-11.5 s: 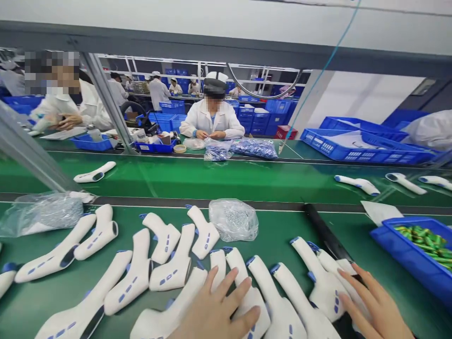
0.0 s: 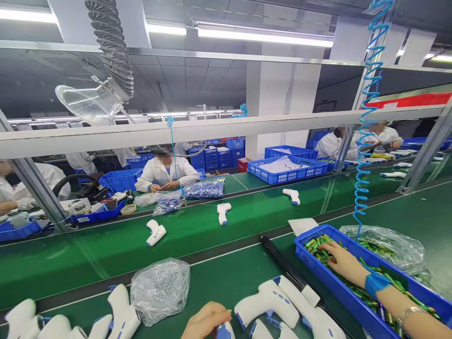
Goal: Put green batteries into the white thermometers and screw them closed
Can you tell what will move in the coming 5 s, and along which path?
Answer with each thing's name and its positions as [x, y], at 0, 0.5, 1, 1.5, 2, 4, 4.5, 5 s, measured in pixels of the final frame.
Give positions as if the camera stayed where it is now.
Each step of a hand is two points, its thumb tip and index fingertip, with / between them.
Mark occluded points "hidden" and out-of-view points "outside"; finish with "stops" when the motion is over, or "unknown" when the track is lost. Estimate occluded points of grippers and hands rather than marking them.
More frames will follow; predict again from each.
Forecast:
white thermometer with blue trim: hidden hidden outside outside outside [86, 286] [63, 312] [68, 313]
green batteries: hidden [314, 246] [255, 306] outside [228, 331] hidden hidden hidden
right hand: [320, 250]/[318, 248] [306, 240]/[311, 245] [253, 302]/[258, 300] [228, 338]/outside [228, 329]/[232, 324] unknown

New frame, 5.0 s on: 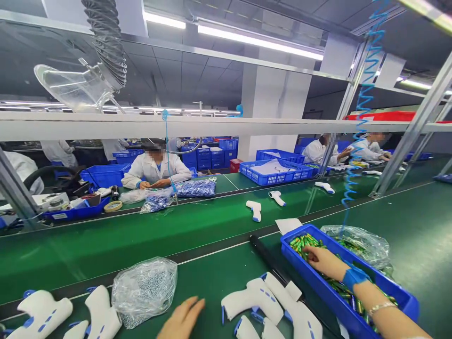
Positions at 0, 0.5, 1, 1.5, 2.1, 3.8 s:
white thermometer with blue trim: [254, 298] [231, 296] [214, 320] outside outside outside
green batteries: hidden [296, 245] [272, 264] [218, 311] [212, 329] hidden
right hand: [306, 257]/[303, 253] [297, 252]/[295, 251] [271, 258]/[264, 249] [211, 315]/[212, 308] [213, 330]/[209, 336] [219, 332]/[214, 316]

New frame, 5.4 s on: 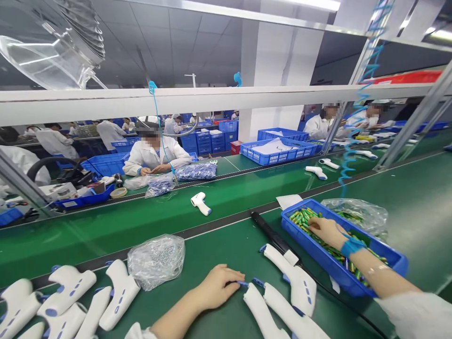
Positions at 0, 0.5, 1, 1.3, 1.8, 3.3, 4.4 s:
white thermometer with blue trim: [263, 315] [233, 309] [243, 293] [242, 298] [238, 305] [212, 200] [225, 199]
white thermometer with blue trim: [295, 317] [295, 317] [295, 317] [295, 317] [295, 317] [295, 317] [244, 284]
green batteries: hidden [300, 222] [251, 262] [240, 270] [236, 275] hidden hidden
left hand: [243, 287]/[251, 287] [232, 266]/[240, 266] [230, 267]/[237, 258] [226, 266]/[233, 256] [221, 264]/[230, 256] [226, 220]/[225, 210] [237, 262]/[241, 251]
right hand: [304, 219]/[310, 227] [302, 212]/[302, 223] [246, 263]/[249, 260] [234, 274]/[231, 272] [237, 276]/[235, 271] [342, 242]/[334, 237] unknown

